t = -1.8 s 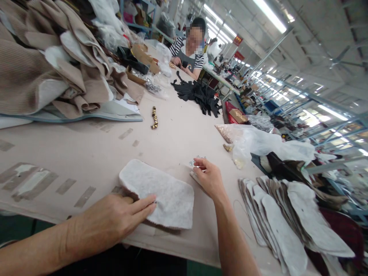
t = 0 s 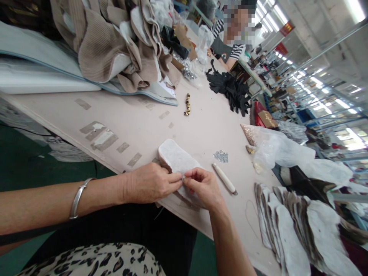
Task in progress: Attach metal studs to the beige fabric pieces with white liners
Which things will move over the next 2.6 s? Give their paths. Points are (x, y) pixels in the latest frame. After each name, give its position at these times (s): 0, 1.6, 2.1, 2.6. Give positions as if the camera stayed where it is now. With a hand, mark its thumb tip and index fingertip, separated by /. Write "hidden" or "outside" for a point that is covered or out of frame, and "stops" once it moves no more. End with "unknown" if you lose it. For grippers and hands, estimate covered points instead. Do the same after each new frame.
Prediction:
beige fabric piece with white liner: (183, 170) hidden (180, 167) (176, 166)
white-handled hand tool: (225, 179) (203, 184) (199, 182) (189, 161)
right hand: (184, 180)/(185, 179) (234, 173)/(225, 192) (189, 167)/(192, 191) (173, 147)/(181, 171)

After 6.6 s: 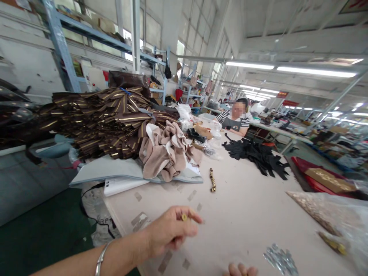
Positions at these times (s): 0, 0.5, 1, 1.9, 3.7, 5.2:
beige fabric piece with white liner: hidden (163, 161) (199, 244) outside outside outside
small bunch of gold studs: (184, 217) (159, 164) (200, 209) (178, 237) (218, 272) hidden
left hand: (199, 231)/(200, 225) (166, 163)/(162, 168) (228, 232)/(209, 226) (186, 258)/(177, 251) outside outside

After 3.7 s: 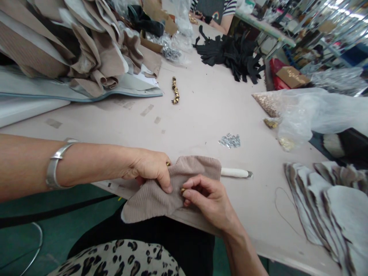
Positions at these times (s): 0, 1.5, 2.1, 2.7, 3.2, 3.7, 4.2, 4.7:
beige fabric piece with white liner: (171, 189) (183, 212) outside (169, 269) outside outside outside outside
gold metal stud: (183, 190) hidden hidden hidden (171, 269) (162, 259) hidden hidden
small bunch of gold studs: (168, 163) hidden hidden (127, 273) (136, 231) (133, 227) outside hidden
left hand: (172, 194)/(172, 187) (166, 198)/(168, 205) outside/(142, 274) (142, 251)/(141, 273) outside outside (130, 260)/(138, 272) outside
right hand: (182, 193)/(182, 191) (189, 207)/(185, 206) outside/(177, 252) (190, 263)/(176, 266) outside/(163, 259) (158, 272)/(175, 271) outside/(163, 275) outside

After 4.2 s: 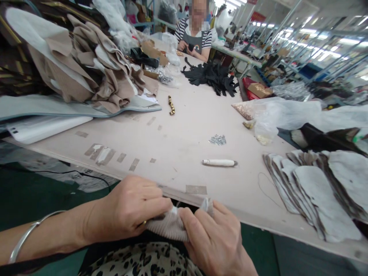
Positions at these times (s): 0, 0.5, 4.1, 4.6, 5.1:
beige fabric piece with white liner: (174, 224) (174, 225) hidden hidden (177, 162)
left hand: (159, 202)/(163, 214) (156, 216)/(158, 229) outside outside (159, 173)/(164, 170)

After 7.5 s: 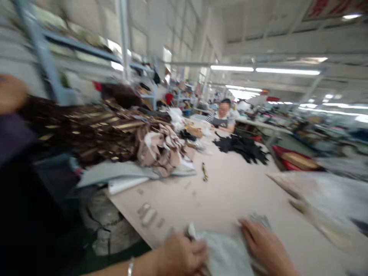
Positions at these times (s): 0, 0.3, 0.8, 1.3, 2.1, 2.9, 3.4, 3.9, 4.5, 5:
beige fabric piece with white liner: (223, 253) (220, 260) (220, 257) (222, 261) (214, 261) (222, 253) (219, 255) (215, 256) (214, 259) (206, 247)
white-handled hand tool: (265, 260) (265, 260) (265, 260) (265, 260) (265, 260) hidden hidden hidden (227, 245) (226, 243)
small silver metal washer: hidden hidden (236, 215) (226, 228) (205, 238) hidden hidden hidden (209, 247) hidden
left hand: outside/(204, 262) (190, 259)/(208, 253) (192, 259)/(208, 253) (197, 270)/(207, 255) (200, 270)/(206, 255) (200, 272)/(200, 263) unknown
right hand: (234, 218)/(233, 212) (254, 231)/(245, 218) (244, 227)/(234, 216) (226, 232)/(225, 221) (211, 246)/(206, 239) (245, 243)/(240, 232) unknown

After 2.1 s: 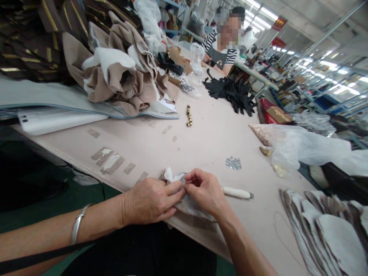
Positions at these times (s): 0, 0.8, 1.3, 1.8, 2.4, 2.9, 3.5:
beige fabric piece with white liner: (190, 198) (199, 191) (195, 192) (191, 192) (190, 197) (184, 188) (203, 195)
white-handled hand tool: (235, 192) hidden hidden hidden (204, 185) (209, 192) (179, 183)
small silver metal washer: (183, 181) hidden hidden hidden (186, 188) hidden hidden
left hand: (175, 205)/(182, 193) (175, 206)/(175, 198) unknown
right hand: (188, 187)/(184, 181) (221, 183)/(219, 174) unknown

